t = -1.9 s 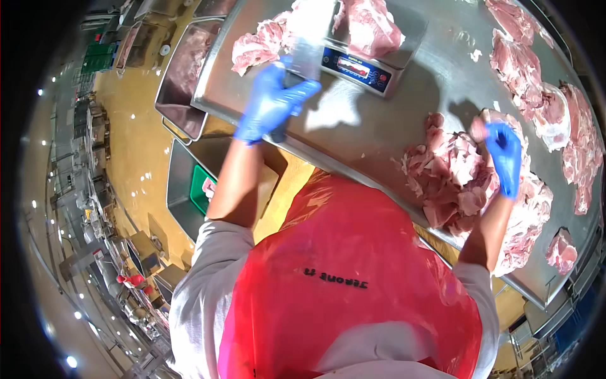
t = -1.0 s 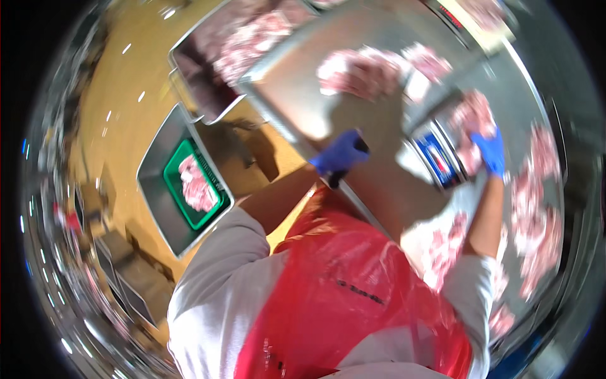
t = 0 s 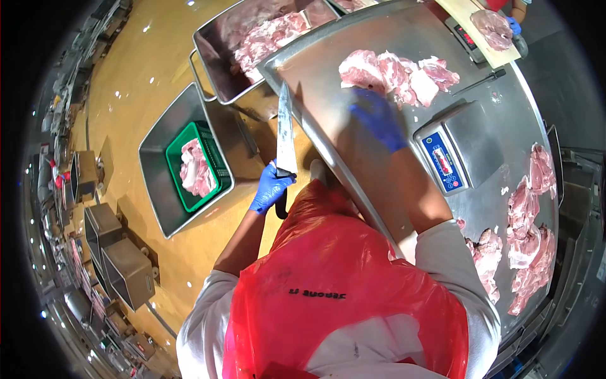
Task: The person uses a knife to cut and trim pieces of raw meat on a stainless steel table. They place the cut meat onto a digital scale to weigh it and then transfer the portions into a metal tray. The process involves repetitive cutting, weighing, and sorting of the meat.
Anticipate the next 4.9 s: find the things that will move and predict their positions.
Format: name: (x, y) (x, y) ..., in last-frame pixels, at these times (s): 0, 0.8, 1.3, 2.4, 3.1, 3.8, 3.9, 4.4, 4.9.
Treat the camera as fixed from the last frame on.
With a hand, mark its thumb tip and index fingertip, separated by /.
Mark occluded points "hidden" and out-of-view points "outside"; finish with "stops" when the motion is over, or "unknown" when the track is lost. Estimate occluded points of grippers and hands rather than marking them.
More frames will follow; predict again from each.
large knife with black handle: (285, 147) (338, 55) (385, 64) (371, 69) (367, 78) (241, 47) (220, 45) (212, 53) (207, 50)
pink slab of raw meat: (367, 72) (344, 77) (518, 148) (494, 155) (457, 249) hidden hidden hidden hidden
left hand: (296, 176)/(293, 164) (331, 74)/(339, 67) (372, 87)/(392, 76) (353, 102)/(366, 80) (354, 107)/(364, 94) (247, 69)/(243, 67) (225, 67)/(223, 63) (212, 62)/(212, 54) (211, 57)/(212, 52)
right hand: (356, 107)/(361, 91) (353, 90)/(362, 79) (520, 148)/(527, 148) (510, 157)/(526, 142) (449, 256)/(464, 255) (360, 49)/(358, 42) (327, 27)/(325, 24) (304, 65)/(304, 64) (282, 89)/(280, 86)

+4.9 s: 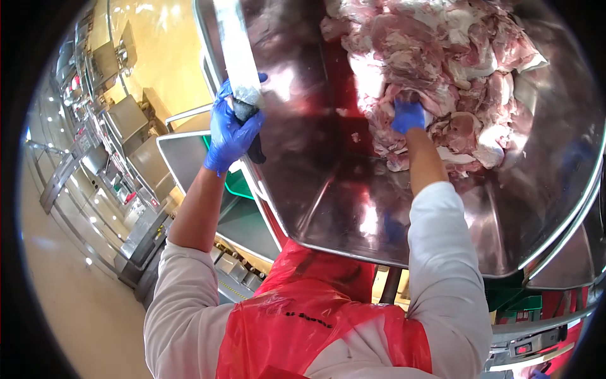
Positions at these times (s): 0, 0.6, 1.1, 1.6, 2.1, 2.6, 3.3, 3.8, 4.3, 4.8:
large knife with black handle: (241, 66) (235, 65) (235, 62) (247, 54) (256, 35) (351, 267) (380, 340) (402, 339) (411, 352) (429, 335)
large fatty cut of raw meat: hidden hidden (417, 157) (404, 153) outside outside (389, 359) (388, 367) (412, 354) (428, 347)
pale fatty chunk of meat: (417, 99) (444, 162) (500, 119) (500, 125) hidden hidden hidden hidden hidden hidden
left hand: (257, 112)/(259, 79) (259, 106)/(261, 80) (260, 102)/(259, 78) (265, 95)/(263, 77) (273, 78)/(275, 74) (320, 265)/(339, 258) (344, 328)/(346, 328) (363, 327)/(367, 321) (381, 347)/(389, 342) (409, 323)/(425, 331)
right hand: (397, 119)/(397, 103) (455, 171)/(456, 155) (503, 112)/(510, 111) (430, 155)/(428, 141) (440, 365)/(442, 363) (414, 338)/(420, 336) (400, 322)/(411, 325) (378, 326)/(383, 323) (402, 323)/(419, 330) (410, 324)/(416, 320)

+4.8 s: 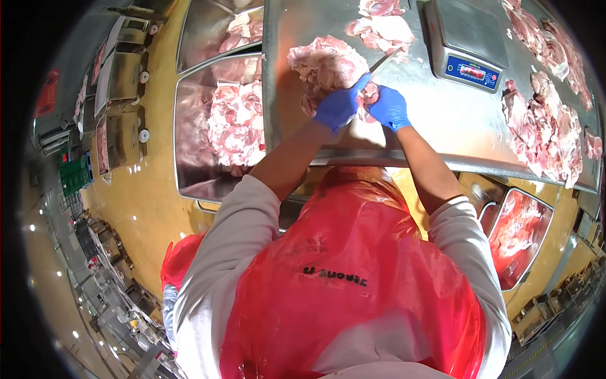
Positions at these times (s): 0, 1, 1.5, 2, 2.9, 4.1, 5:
large knife with black handle: (370, 71) (373, 128) (451, 137) (338, 80) (342, 77) (343, 107) (317, 83)
large fatty cut of raw meat: (329, 71) (369, 86) (369, 86) (412, 111) (317, 77) (343, 72) (329, 48)
reddish strip of meat: (368, 97) (456, 92) (495, 76) hidden hidden hidden hidden
pink meat trimming: hidden hidden hidden hidden hidden (365, 81) (341, 3)
left hand: (355, 104)/(363, 80) (345, 150)/(361, 125) (437, 149)/(452, 131) (346, 114)/(339, 101) (335, 112)/(337, 85) (340, 133)/(343, 103) (313, 124)/(312, 88)
right hand: (370, 100)/(377, 95) (468, 97)/(465, 81) (510, 87)/(515, 75) (412, 127)/(419, 101) (358, 95)/(352, 89) (373, 80)/(368, 81) outside

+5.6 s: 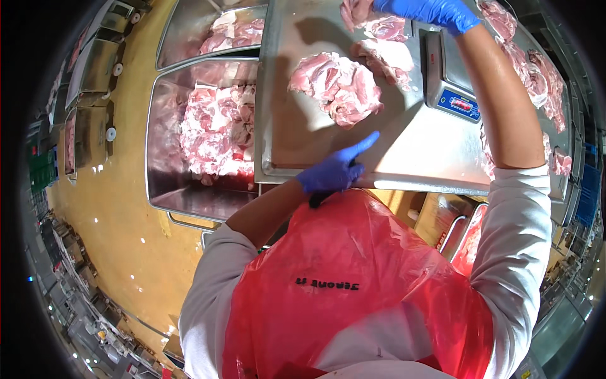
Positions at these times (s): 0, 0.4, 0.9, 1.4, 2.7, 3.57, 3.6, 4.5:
large knife with black handle: (352, 166) (284, 56) (383, 64) (461, 47) (515, 82) (485, 34) (484, 37) (479, 86)
large fatty cut of raw meat: (336, 87) (340, 86) (421, 92) (491, 76) (480, 63) (494, 77) (494, 77) (494, 70)
pink meat trimming: (358, 12) (388, 31) hidden hidden hidden hidden hidden hidden
left hand: (363, 170)/(375, 134) (299, 89)/(296, 78) (385, 93)/(386, 78) (463, 70)/(462, 59) (498, 91)/(511, 81) (483, 52)/(480, 42) (485, 51)/(483, 38) (482, 83)/(488, 64)
right hand: (392, 7)/outside (368, 82)/(378, 67) (421, 98)/(427, 79) (475, 66)/(478, 45) (488, 92)/(491, 92) (498, 54)/(504, 54) (499, 52)/(504, 53) (497, 49)/(499, 41)

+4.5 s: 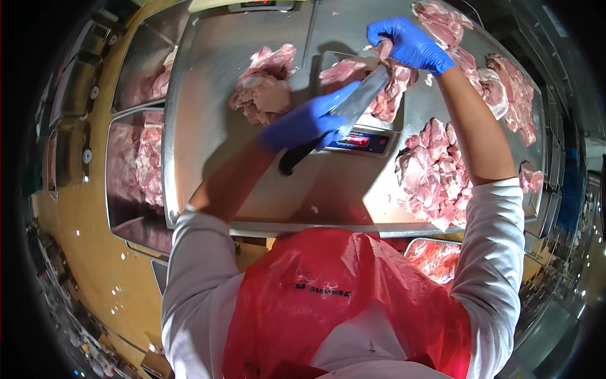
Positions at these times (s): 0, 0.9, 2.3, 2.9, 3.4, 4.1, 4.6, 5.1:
large knife with black handle: (346, 114) (362, 139) (271, 134) (322, 53) (296, 69) (228, 138) (235, 141) (263, 128)
large fatty cut of raw meat: (374, 83) (363, 83) (348, 82) (362, 70) (358, 88) (358, 88) (346, 78) (358, 82)
pink meat trimming: (390, 59) (402, 49) hidden hidden hidden hidden hidden hidden
left hand: (349, 109)/(361, 79) (363, 146)/(370, 105) (289, 152)/(283, 135) (322, 77)/(323, 63) (310, 88)/(307, 73) (243, 155)/(237, 134) (249, 165)/(243, 144) (272, 162)/(268, 140)
right hand: (383, 52)/(385, 40) (380, 27)/(383, 23) (353, 103)/(385, 76) (391, 79)/(388, 69) (403, 93)/(408, 78) (423, 114)/(427, 98) (348, 100)/(332, 71) (380, 97)/(368, 94)

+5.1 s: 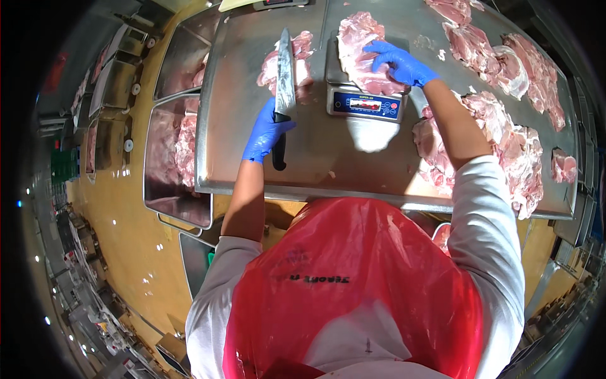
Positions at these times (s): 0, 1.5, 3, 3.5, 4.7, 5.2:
large knife with black handle: (284, 95) (333, 90) (368, 89) (377, 83) (418, 107) (305, 114)
large fatty cut of raw meat: (367, 55) (363, 49) (359, 54) (359, 60) (390, 73) (389, 170)
left hand: (292, 124)/(288, 105) (326, 117)/(325, 94) (371, 97)/(366, 66) (380, 93)/(377, 61) (410, 125)/(410, 93) (321, 142)/(315, 132)
right hand: (390, 67)/(376, 63) (381, 75)/(380, 69) (370, 57)/(371, 58) (366, 48)/(366, 51) outside (389, 155)/(404, 134)

